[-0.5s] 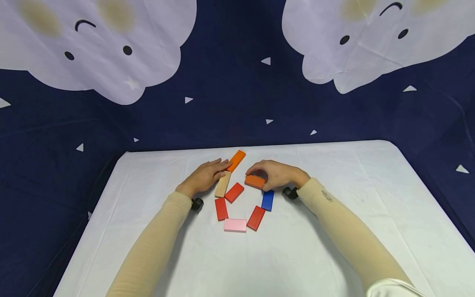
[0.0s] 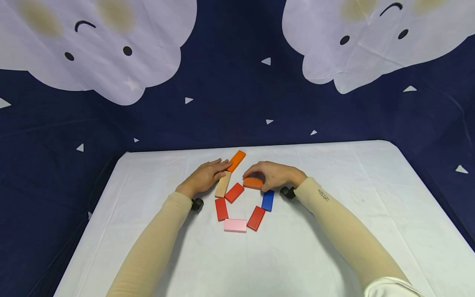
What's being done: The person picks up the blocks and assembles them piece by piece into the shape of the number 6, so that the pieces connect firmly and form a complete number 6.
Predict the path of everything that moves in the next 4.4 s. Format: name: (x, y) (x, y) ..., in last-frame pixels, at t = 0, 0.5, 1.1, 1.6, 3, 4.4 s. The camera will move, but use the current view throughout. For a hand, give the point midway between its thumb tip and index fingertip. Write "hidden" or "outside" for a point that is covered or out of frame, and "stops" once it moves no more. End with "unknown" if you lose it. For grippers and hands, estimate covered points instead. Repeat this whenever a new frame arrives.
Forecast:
right hand: (253, 184) (252, 184) (254, 183) (263, 182) (269, 200) (264, 199)

